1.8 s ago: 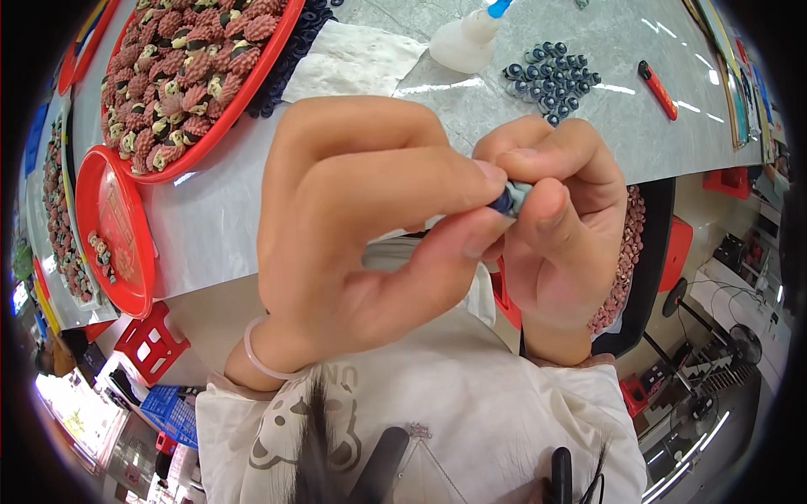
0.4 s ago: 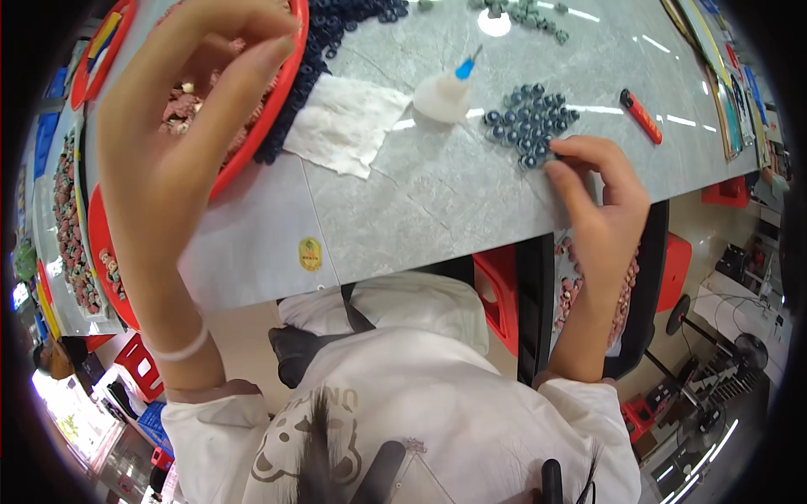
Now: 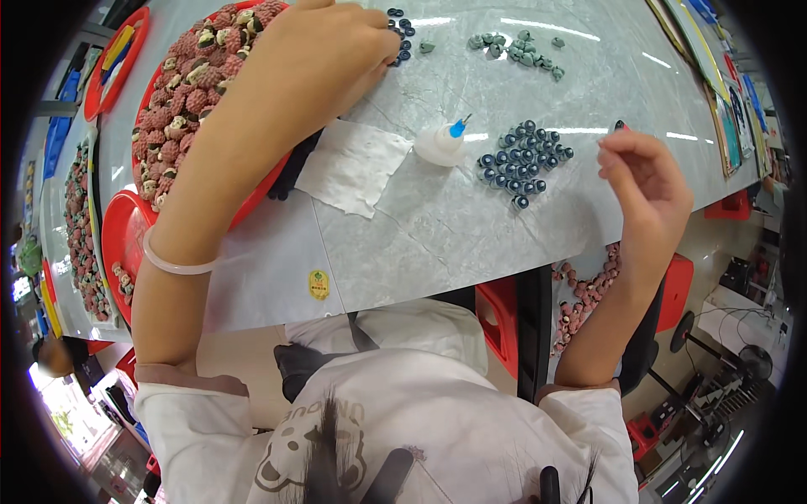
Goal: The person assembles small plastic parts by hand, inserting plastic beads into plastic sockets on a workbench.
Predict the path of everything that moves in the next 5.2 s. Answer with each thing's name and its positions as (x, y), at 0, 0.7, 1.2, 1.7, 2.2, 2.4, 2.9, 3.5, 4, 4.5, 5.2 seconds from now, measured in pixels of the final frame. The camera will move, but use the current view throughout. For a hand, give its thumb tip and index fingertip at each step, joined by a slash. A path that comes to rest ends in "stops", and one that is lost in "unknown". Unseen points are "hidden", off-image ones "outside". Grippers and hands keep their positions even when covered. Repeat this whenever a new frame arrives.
grey-green plastic figurine: hidden (514, 51) (563, 254) (476, 290) (478, 307) (569, 223) (548, 188) stops
dark blue plastic ring: hidden hidden (434, 174) (464, 285) (465, 312) (568, 222) (550, 185) stops
grey-green plastic figurine: hidden hidden hidden hidden hidden hidden hidden (477, 51) (465, 280) (462, 282) (469, 318)
dark blue plastic ring: hidden hidden hidden hidden hidden hidden hidden (348, 220) (449, 284) (448, 288) (460, 327)
left hand: (393, 56)/(396, 51) (415, 79)/(420, 72) (404, 190)/(404, 164) (457, 311)/(431, 258) (460, 315)/(444, 293) (350, 202)/(366, 178) (345, 85)/(349, 74) (334, 228)/(338, 204) (437, 292)/(430, 253) (430, 295)/(430, 267) (459, 336)/(434, 299)
right hand: (611, 156)/(612, 141) (520, 63)/(516, 44) (572, 279)/(574, 213) (475, 306)/(503, 305) (474, 334)/(500, 304) (568, 237)/(577, 214) (584, 185)/(585, 167) (494, 58)/(488, 41) (477, 300)/(488, 259) (477, 307)/(483, 264) (472, 339)/(484, 304)

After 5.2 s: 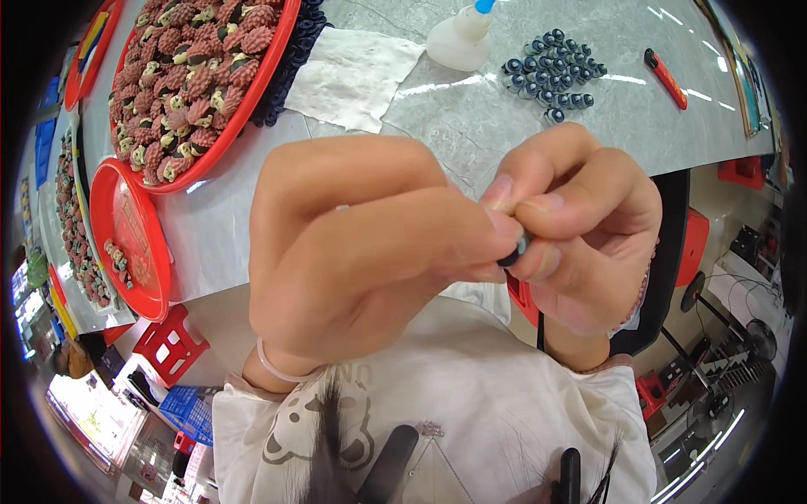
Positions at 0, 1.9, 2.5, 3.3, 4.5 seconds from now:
grey-green plastic figurine: (521, 243) (507, 184) (491, 207) (503, 189) (564, 120)
dark blue plastic ring: (509, 257) (487, 202) (478, 219) (489, 199) (566, 116)
left hand: (506, 271)/(471, 217) (479, 204)/(450, 162) (428, 196)/(436, 180) (465, 238)/(438, 184) outside
right hand: (525, 274)/(542, 221) (523, 204)/(525, 140) (501, 210)/(507, 180) (496, 229)/(519, 177) (656, 117)/(657, 100)

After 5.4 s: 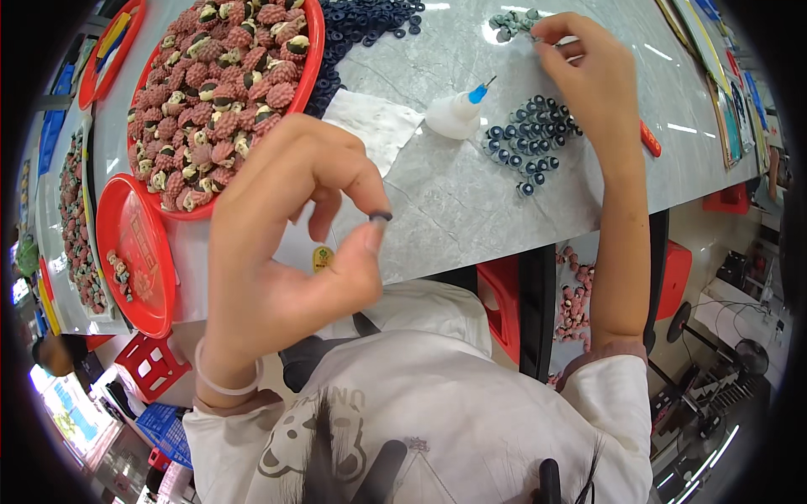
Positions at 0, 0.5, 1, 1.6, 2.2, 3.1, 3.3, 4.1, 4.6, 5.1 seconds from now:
grey-green plastic figurine: (538, 38) (519, 231) (476, 238) (468, 242) (465, 254) (466, 258) (463, 260) (556, 166) (552, 159) (552, 159)
dark blue plastic ring: (381, 215) (464, 239) (464, 230) (457, 241) (457, 265) (453, 268) (449, 268) (556, 162) (553, 156) (553, 156)
left hand: (358, 235)/(356, 203) (426, 255)/(426, 227) (437, 261)/(431, 221) (440, 259)/(426, 217) (441, 262)/(434, 238) (452, 292)/(432, 249) (452, 297)/(421, 249) (266, 108)/(287, 71) (381, 24)/(383, 14) (398, 23)/(395, 14)
right hand: (543, 47)/(541, 33) (530, 257)/(535, 209) (478, 271)/(494, 221) (461, 279)/(488, 234) (479, 265)/(484, 223) (471, 288)/(490, 224) (475, 283)/(494, 217) (572, 179)/(575, 159) (638, 156)/(639, 138) (567, 64)/(563, 47)

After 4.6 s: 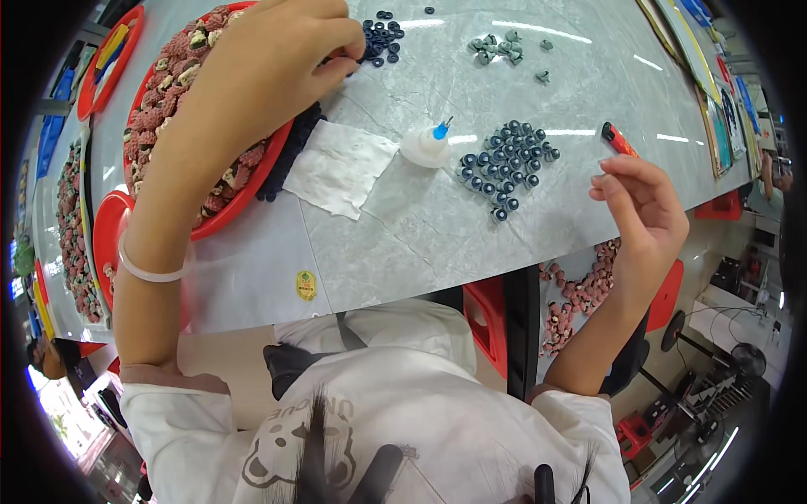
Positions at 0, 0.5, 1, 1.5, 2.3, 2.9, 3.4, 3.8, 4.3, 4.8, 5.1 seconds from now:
grey-green plastic figurine: (543, 77) (537, 82) (504, 268) (440, 291) (480, 279) (528, 194) stops
dark blue plastic ring: hidden hidden (440, 280) (431, 288) (474, 287) (531, 191) stops
grey-green plastic figurine: hidden hidden hidden hidden hidden hidden hidden (485, 65) (546, 256) (441, 298) (445, 298)
dark blue plastic ring: hidden hidden hidden hidden hidden hidden hidden (349, 76) (405, 262) (426, 290) (423, 302)
left hand: (358, 58)/(360, 47) (373, 59)/(369, 50) (420, 294)/(417, 262) (424, 304)/(403, 268) (420, 297)/(408, 264) (325, 11)/outside (363, 60)/(363, 55) (326, 85)/(323, 71) (386, 267)/(385, 247) (404, 305)/(393, 274) (392, 331)/(392, 290)
right hand: (616, 180)/(618, 161) (547, 88)/(544, 70) (534, 267)/(528, 227) (448, 309)/(466, 278) (492, 299)/(507, 255) (560, 205)/(569, 193) (600, 168)/(605, 160) (495, 65)/(494, 51) (575, 255)/(558, 215) (452, 320)/(467, 282) (441, 321)/(463, 307)

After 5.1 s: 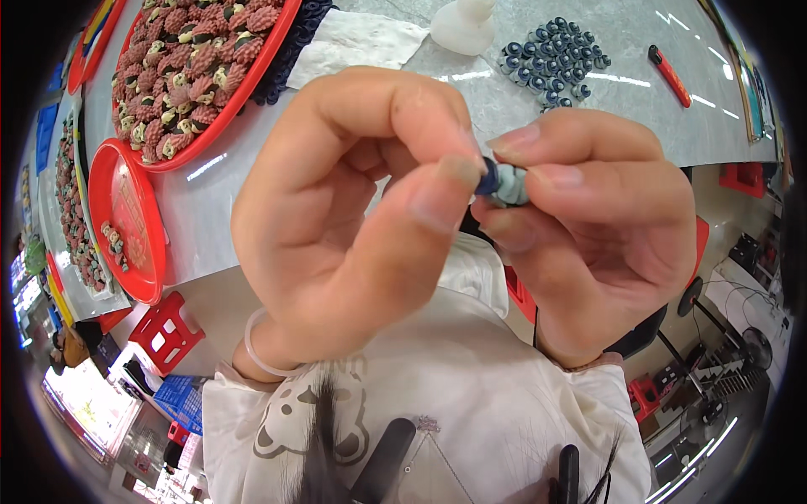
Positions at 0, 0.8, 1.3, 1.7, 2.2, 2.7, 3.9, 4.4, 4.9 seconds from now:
grey-green plastic figurine: (509, 184) (528, 191) (603, 102) (559, 117) (559, 117) (559, 117) hidden hidden hidden
dark blue plastic ring: (487, 176) (516, 204) (602, 98) (560, 115) (560, 115) (560, 115) hidden hidden hidden
grey-green plastic figurine: hidden hidden hidden hidden hidden outside (529, 157) (578, 104) (571, 106)
dark blue plastic ring: hidden hidden hidden hidden hidden (376, 3) (518, 161) (578, 100) (574, 104)
left hand: (445, 210)/(442, 148) (524, 248)/(482, 148) (285, 75)/(314, 34) outside outside (334, 15)/outside (489, 191)/(480, 126) outside outside
right hand: (501, 222)/(548, 184) (535, 229)/(558, 186) (608, 113)/(610, 91) (615, 119)/(621, 97) (663, 52)/(661, 41) outside (537, 198)/(561, 141) (587, 123)/(593, 96) (659, 83)/(661, 66)

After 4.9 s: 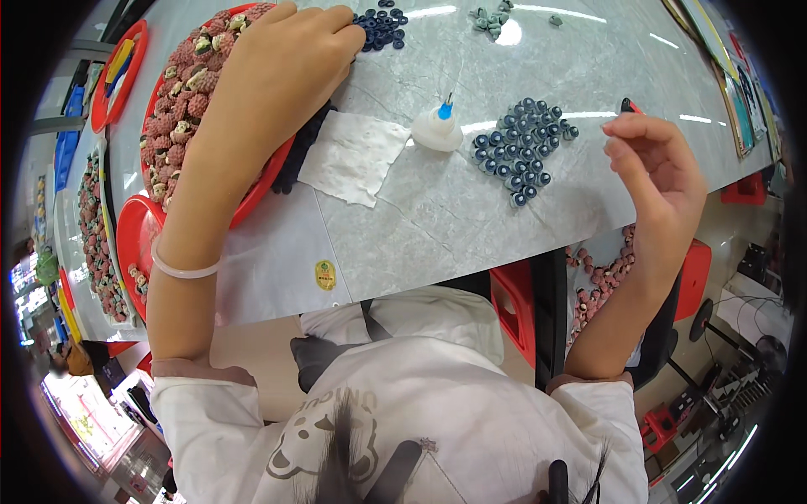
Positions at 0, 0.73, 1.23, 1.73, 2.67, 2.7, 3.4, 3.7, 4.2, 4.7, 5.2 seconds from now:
grey-green plastic figurine: hidden (501, 38) (465, 275) (441, 265) (557, 199) (556, 198) (539, 186) (539, 186) hidden hidden hidden
dark blue plastic ring: hidden (362, 73) (402, 248) (431, 257) (562, 194) (560, 194) (541, 183) (541, 183) hidden hidden hidden
grey-green plastic figurine: hidden hidden hidden hidden hidden hidden hidden hidden (485, 27) (522, 230) (459, 257)
dark blue plastic ring: hidden hidden hidden hidden hidden hidden hidden hidden (329, 186) (420, 242) (445, 253)
left hand: (358, 51)/(359, 45) (348, 88)/(342, 76) (391, 262)/(379, 237) (406, 284)/(400, 252) (296, 236)/(293, 194) (282, 217)/(279, 184) (345, 63)/(346, 54) (334, 57)/(334, 54) (310, 195)/(311, 178) (391, 251)/(398, 233) (421, 264)/(420, 237)
right hand: (623, 145)/(625, 127) (516, 43)/(517, 35) (491, 293)/(485, 227) (458, 281)/(466, 238) (558, 218)/(560, 193) (565, 211)/(568, 187) (618, 179)/(621, 165) (605, 96)/(605, 83) (505, 34)/(500, 23) (544, 249)/(520, 208) (470, 271)/(484, 250)

